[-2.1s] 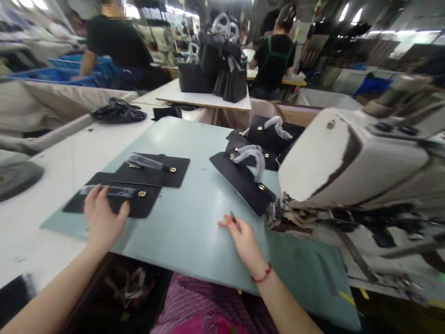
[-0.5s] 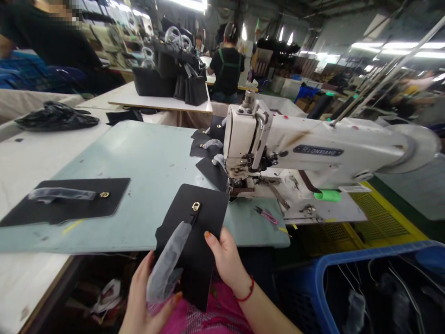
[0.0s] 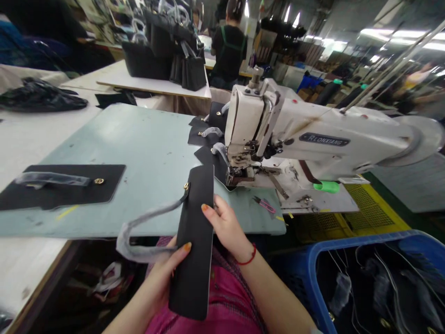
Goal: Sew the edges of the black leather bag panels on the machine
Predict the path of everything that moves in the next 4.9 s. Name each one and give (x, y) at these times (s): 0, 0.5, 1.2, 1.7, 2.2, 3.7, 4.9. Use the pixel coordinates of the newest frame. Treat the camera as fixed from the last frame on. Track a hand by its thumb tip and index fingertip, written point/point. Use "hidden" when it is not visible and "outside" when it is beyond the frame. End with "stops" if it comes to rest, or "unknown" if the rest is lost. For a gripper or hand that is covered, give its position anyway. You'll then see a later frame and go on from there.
black leather panel with wrapped handle: (194, 241) (179, 192) (207, 167) (213, 177) (214, 173) (210, 165) (199, 182)
left hand: (189, 244)/(188, 229) (179, 201)/(181, 198) (207, 177)/(207, 177) (216, 164)/(214, 163) (218, 167)/(219, 171) (220, 169)/(218, 172) (228, 185)/(224, 182)
right hand: (205, 206)/(200, 196) (218, 224)/(205, 232) (227, 190)/(223, 206) (232, 177)/(226, 188) (230, 178)/(225, 188) (225, 174)/(217, 186) (234, 177)/(236, 193)

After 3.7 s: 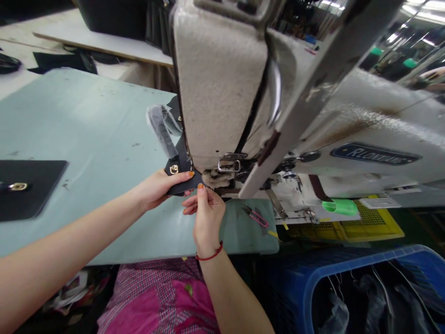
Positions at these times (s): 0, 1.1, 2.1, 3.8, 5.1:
black leather panel with wrapped handle: (181, 169) (160, 197) (165, 204) (157, 203) (157, 199)
pink thread snips: (257, 217) (257, 217) (261, 231) (249, 219) (249, 219)
left hand: (195, 177)/(194, 179) (204, 203)/(201, 195) (193, 141)/(192, 137) (144, 300)/(167, 288) (179, 202)/(185, 193)
right hand: (202, 185)/(190, 201) (213, 190)/(215, 213) (265, 236)/(259, 229) (228, 211)/(219, 208) (209, 194)/(219, 211)

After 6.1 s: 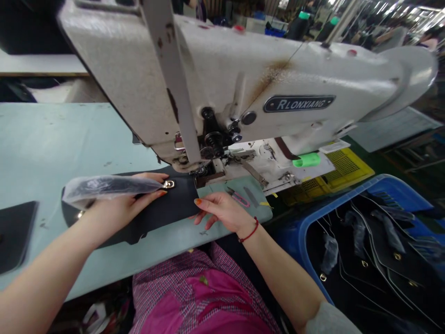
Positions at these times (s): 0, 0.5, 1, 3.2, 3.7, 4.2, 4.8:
black leather panel with wrapped handle: (132, 207) (137, 208) (135, 208) (120, 202) (126, 199) (149, 186) (143, 192)
right hand: (194, 201)/(193, 213) (193, 203)/(194, 214) (194, 201)/(194, 216) (196, 192)/(204, 208) (194, 183)/(201, 199) stops

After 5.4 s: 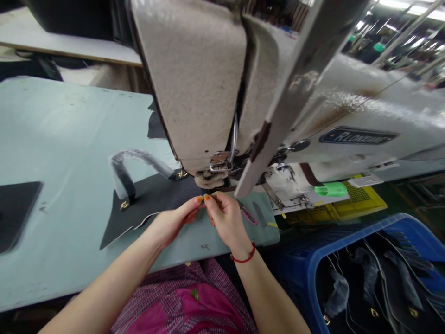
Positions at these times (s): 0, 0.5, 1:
left hand: (200, 198)/(193, 215) (201, 191)/(195, 206) (201, 185)/(191, 199)
right hand: (205, 196)/(209, 210) (206, 192)/(205, 204) (203, 225)/(203, 236)

